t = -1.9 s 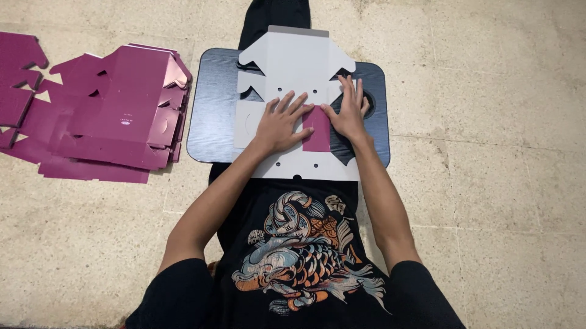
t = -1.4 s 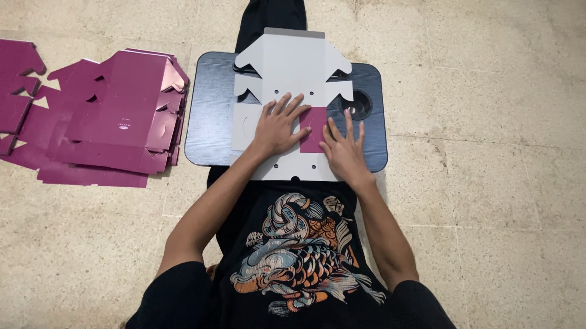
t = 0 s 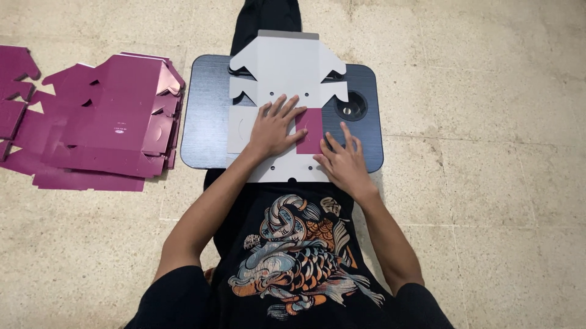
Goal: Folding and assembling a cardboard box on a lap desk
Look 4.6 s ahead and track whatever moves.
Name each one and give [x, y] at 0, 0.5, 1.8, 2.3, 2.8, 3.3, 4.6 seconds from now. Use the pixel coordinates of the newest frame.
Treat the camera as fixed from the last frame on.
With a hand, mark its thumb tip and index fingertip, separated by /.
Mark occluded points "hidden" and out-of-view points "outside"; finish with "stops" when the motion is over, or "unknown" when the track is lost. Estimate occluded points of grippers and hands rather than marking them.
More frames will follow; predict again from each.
left hand: [308, 129]/[305, 108] [308, 131]/[305, 109] [298, 129]/[300, 117] [244, 138]/[239, 116] [253, 133]/[264, 115] [272, 137]/[272, 120] [265, 149]/[270, 114]
right hand: [312, 156]/[321, 142] [317, 172]/[320, 164] [289, 137]/[301, 111] [289, 138]/[301, 112] [298, 135]/[302, 111] [295, 144]/[278, 130] [297, 147]/[276, 134]

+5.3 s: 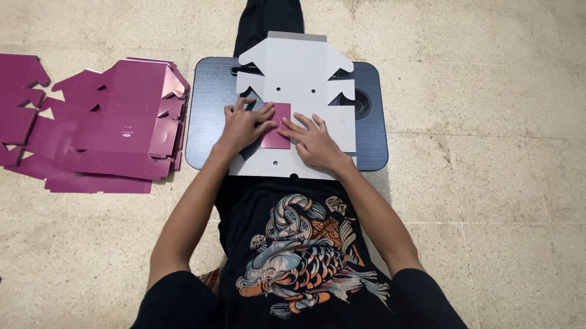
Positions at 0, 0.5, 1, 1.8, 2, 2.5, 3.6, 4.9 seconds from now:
left hand: [272, 123]/[275, 111] [270, 147]/[273, 115] [269, 138]/[272, 109] [270, 141]/[274, 112] [273, 131]/[274, 111] [269, 143]/[273, 112] [271, 139]/[275, 110] [269, 129]/[274, 108]

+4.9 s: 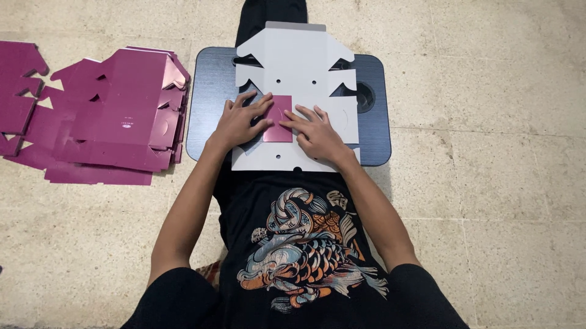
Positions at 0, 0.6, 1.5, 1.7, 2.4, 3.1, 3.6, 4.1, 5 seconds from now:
left hand: [269, 122]/[275, 100] [278, 145]/[276, 102] [267, 155]/[262, 139] [274, 174]/[278, 136] [272, 134]/[277, 118] [288, 138]/[295, 121] [286, 142]/[293, 121] [281, 142]/[287, 127] [272, 142]/[284, 115]
right hand: [301, 135]/[282, 125] [301, 135]/[282, 124] [298, 134]/[284, 123] [298, 135]/[286, 123] [311, 136]/[309, 125] [290, 137]/[299, 107] [302, 142]/[319, 97] [304, 139]/[318, 97] [308, 144]/[318, 106]

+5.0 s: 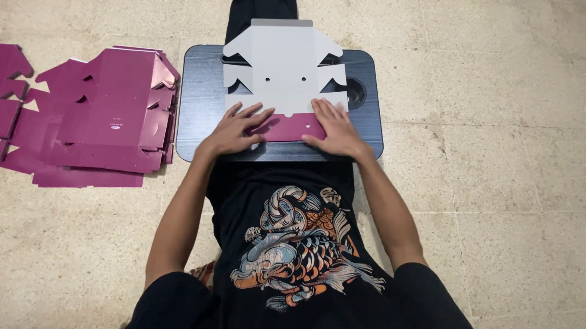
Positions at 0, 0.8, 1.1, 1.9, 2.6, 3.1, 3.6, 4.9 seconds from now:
white and magenta cardboard box blank: [286, 93] [287, 93] [286, 93] [287, 93] [286, 94] [286, 93] [285, 94] [301, 96]
left hand: [265, 141]/[276, 114] [274, 138]/[282, 109] [279, 135]/[284, 109] [268, 139]/[280, 116] [259, 143]/[272, 100] [273, 140]/[274, 106] [261, 143]/[278, 112] [265, 120]/[248, 136]
right hand: [301, 142]/[309, 103] [309, 138]/[310, 106] [307, 135]/[300, 120] [309, 133]/[303, 123] [311, 140]/[302, 120] [300, 141]/[306, 123] [314, 140]/[308, 120] [306, 160]/[301, 156]

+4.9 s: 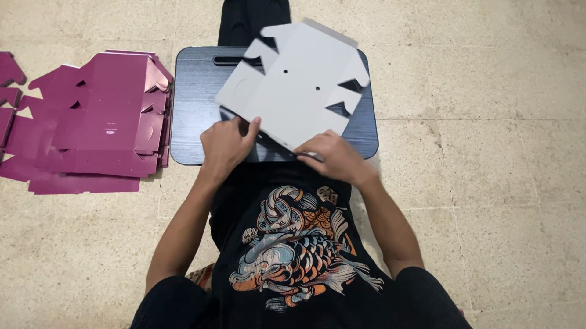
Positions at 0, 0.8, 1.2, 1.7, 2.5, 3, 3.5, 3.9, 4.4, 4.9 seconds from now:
white and magenta cardboard box blank: [294, 93] [308, 102] [312, 109] [314, 109] stops
left hand: [258, 119]/[242, 135] [246, 113]/[224, 95] [258, 147]/[244, 101] [247, 138]/[256, 107] [247, 157]/[250, 145] [250, 128]/[242, 101] [249, 128]/[251, 117] [248, 133]/[250, 122] [246, 132]/[250, 118] [248, 138]/[250, 124]
right hand: [301, 158]/[296, 154] [267, 134]/[259, 116] [260, 130]/[259, 107] [263, 130]/[265, 104] [263, 129]/[259, 112] [262, 132]/[257, 115] [266, 133]/[263, 119] [267, 135]/[264, 119] [250, 139]/[265, 122] [246, 143]/[264, 105]

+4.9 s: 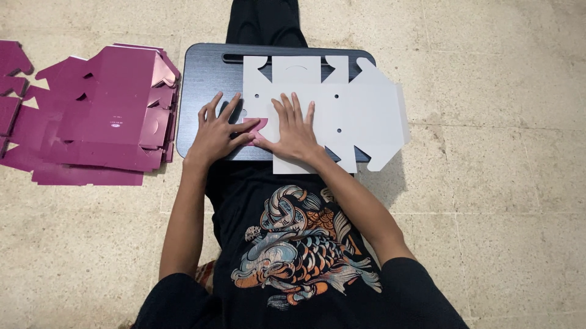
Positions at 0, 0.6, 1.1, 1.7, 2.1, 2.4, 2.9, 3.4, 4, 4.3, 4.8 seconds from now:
left hand: [254, 137]/[257, 123] [255, 139]/[257, 122] [257, 144]/[258, 122] [258, 144]/[258, 123] [254, 146]/[258, 124] [249, 147]/[256, 122] [255, 147]/[257, 123] [246, 149]/[256, 122] [240, 82]/[240, 71] [267, 65]/[259, 49] [270, 61]/[258, 49]
right hand: [253, 142]/[272, 105] [260, 143]/[273, 101] [259, 145]/[273, 98] [258, 145]/[274, 99] [264, 147]/[272, 106] [268, 147]/[273, 107] [258, 144]/[273, 102] [267, 147]/[273, 104] [258, 142]/[273, 103] unknown

